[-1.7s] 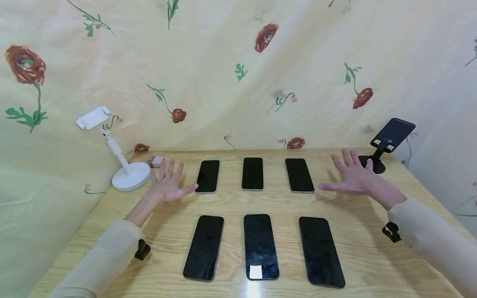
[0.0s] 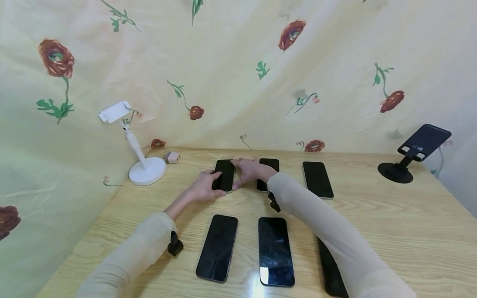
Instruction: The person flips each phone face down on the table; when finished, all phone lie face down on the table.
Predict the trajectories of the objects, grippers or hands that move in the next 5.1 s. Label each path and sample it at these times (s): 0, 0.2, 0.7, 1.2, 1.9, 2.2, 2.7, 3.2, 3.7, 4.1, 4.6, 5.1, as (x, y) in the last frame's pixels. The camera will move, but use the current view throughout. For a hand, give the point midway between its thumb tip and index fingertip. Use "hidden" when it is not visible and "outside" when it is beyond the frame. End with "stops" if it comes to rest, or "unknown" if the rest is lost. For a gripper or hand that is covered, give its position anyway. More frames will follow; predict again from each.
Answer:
pale blue smartphone: (224, 175) (224, 175) (223, 173) (223, 171) (220, 170) (218, 172) (217, 171) (214, 171) (212, 173) stops
left hand: (231, 182) (231, 182) (230, 179) (228, 178) (226, 175) (225, 171) (223, 168) (220, 167) (214, 170) (211, 174) (211, 177) (213, 180)
right hand: (238, 174) (238, 174) (238, 170) (237, 166) (230, 164) (226, 163) (223, 163) (221, 164) (217, 172) (217, 178) (220, 180) (220, 181)

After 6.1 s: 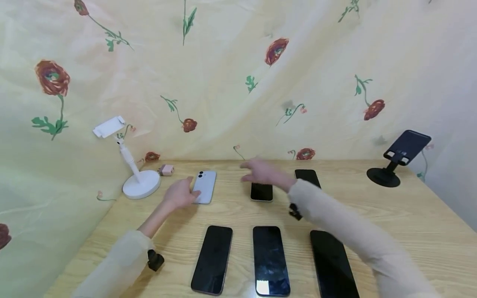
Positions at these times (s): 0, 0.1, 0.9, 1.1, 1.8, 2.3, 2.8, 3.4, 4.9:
pale blue smartphone: (262, 187) (262, 187) (262, 187) (262, 187) (264, 184) (264, 184) (263, 182) (261, 177) (253, 178)
left hand: (206, 185) (223, 185) (270, 188) (271, 189) (271, 189) (272, 188) (271, 187) (268, 183) (261, 172)
right hand: (248, 175) (265, 173) (279, 184) (277, 185) (278, 184) (278, 184) (278, 180) (273, 174) (261, 172)

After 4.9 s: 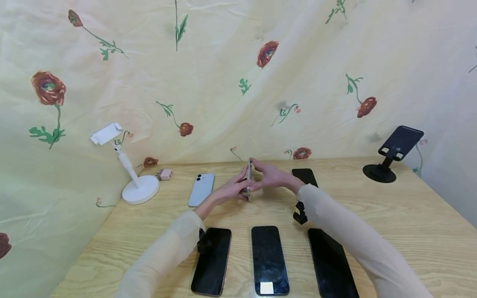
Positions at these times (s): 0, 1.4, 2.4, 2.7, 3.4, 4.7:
left hand: (258, 173) (249, 181) (249, 185) (251, 185) (254, 188) (320, 193)
right hand: (258, 173) (253, 181) (255, 184) (255, 185) (256, 186) (326, 187)

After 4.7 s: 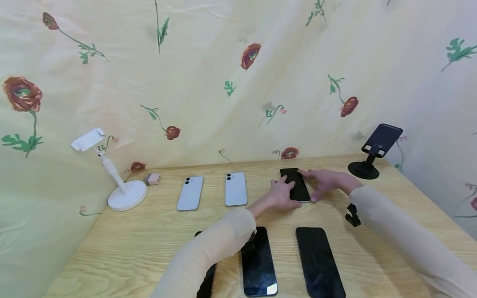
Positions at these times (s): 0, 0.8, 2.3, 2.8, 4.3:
pale blue smartphone: (296, 185) (296, 184) (292, 179) (289, 179) (282, 181)
left hand: (307, 192) (306, 192) (301, 179) (298, 172) (289, 174)

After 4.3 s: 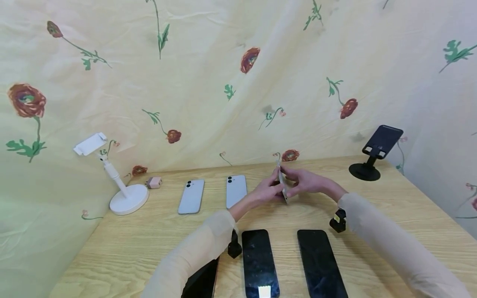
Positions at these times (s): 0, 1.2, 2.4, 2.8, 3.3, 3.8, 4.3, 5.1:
pink smartphone: (204, 277) (204, 277) (204, 277) (204, 277) (204, 277) (204, 277) (196, 271) (195, 267)
left hand: (289, 176) (283, 186) (240, 221) (198, 264) (208, 275) stops
right hand: (290, 179) (289, 189) (281, 187) (242, 225) (219, 260) (218, 262) (218, 262) (214, 258)

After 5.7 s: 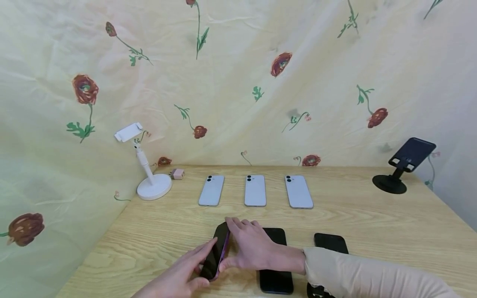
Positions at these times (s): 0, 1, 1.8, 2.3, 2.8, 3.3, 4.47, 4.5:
pink smartphone: (216, 251) (210, 246) (206, 245) (204, 248) (201, 251) stops
left hand: (223, 259) (218, 250) (210, 248) (208, 248) (205, 252) (203, 255) (202, 262) (202, 262)
right hand: (230, 241) (219, 237) (216, 236) (212, 237) (211, 244) (216, 252) stops

